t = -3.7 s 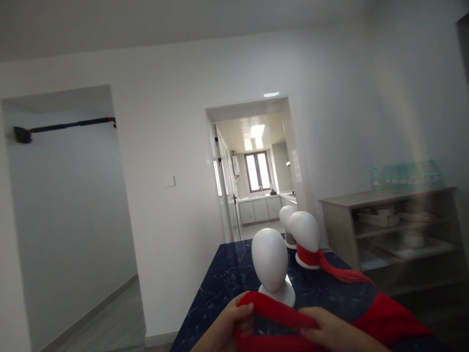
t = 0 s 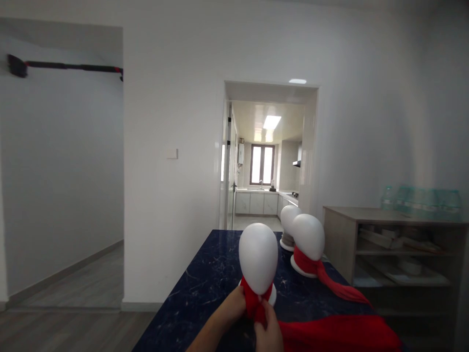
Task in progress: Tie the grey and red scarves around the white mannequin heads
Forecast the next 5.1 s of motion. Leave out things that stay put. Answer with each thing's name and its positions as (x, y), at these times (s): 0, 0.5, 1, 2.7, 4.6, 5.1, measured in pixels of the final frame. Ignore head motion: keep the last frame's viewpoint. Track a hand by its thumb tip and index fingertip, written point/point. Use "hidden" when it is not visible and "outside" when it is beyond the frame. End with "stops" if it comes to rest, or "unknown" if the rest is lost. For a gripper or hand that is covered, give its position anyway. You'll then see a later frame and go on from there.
bright red scarf: (258, 305) (255, 300) (255, 294) (248, 300) (251, 302) (281, 299)
left hand: (264, 300)/(264, 289) (261, 311)/(265, 300) (264, 304)/(264, 298) (230, 290)/(231, 286) unknown
right hand: (255, 324)/(260, 300) (246, 315)/(247, 306) (247, 310)/(246, 305) (267, 303)/(265, 307) (258, 317)/(253, 308) (339, 328)/(333, 325)

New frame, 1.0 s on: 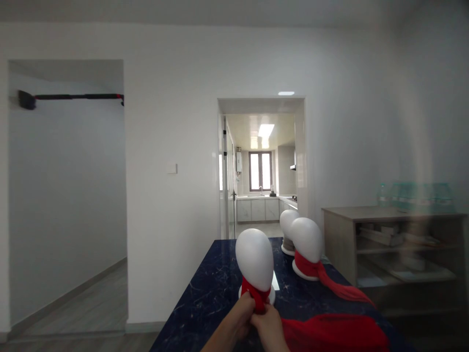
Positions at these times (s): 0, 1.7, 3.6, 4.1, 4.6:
bright red scarf: (258, 300) (252, 307) (255, 308) (285, 304) (306, 309)
left hand: (267, 310)/(267, 303) (234, 299)/(234, 294) unknown
right hand: (251, 317)/(250, 312) (271, 309)/(269, 313) (262, 323)/(257, 314) (340, 327)/(335, 326) (265, 313)/(269, 282)

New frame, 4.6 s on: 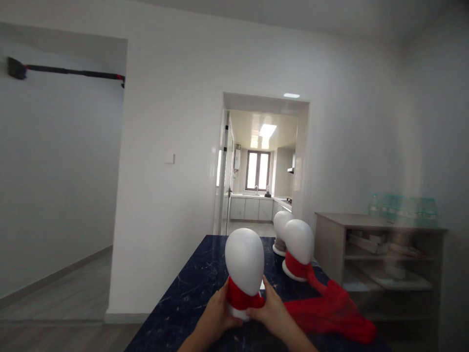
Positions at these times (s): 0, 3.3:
white mannequin head: (245, 269) (323, 281)
bright red scarf: (293, 309) (330, 316)
left hand: (236, 328)/(234, 276) (267, 343)/(273, 311)
right hand: (252, 311)/(258, 280) (242, 327)/(236, 307)

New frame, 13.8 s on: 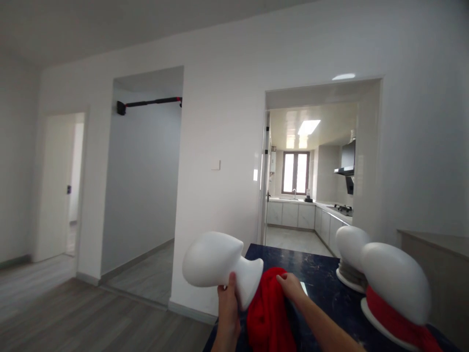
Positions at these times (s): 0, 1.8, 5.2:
white mannequin head: (221, 265) (265, 244) (263, 249)
bright red scarf: (268, 313) (265, 305) (290, 290)
white mannequin head: (396, 290) (396, 290) (342, 307)
light red scarf: (405, 328) (405, 328) outside
left hand: (231, 272)/(230, 272) (257, 262)/(251, 264) outside/(301, 315)
right hand: (274, 266)/(276, 277) outside/(277, 320) outside/(353, 322)

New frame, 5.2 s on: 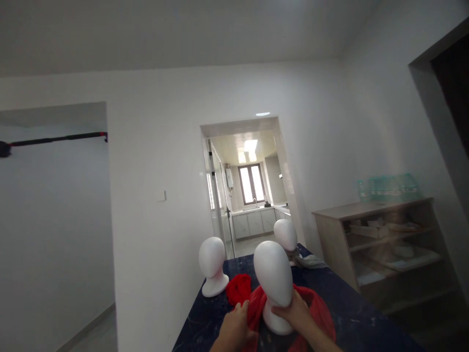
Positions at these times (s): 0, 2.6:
light red scarf: (304, 315) (240, 320)
right hand: (278, 311)/(280, 289) (262, 331)/(248, 294)

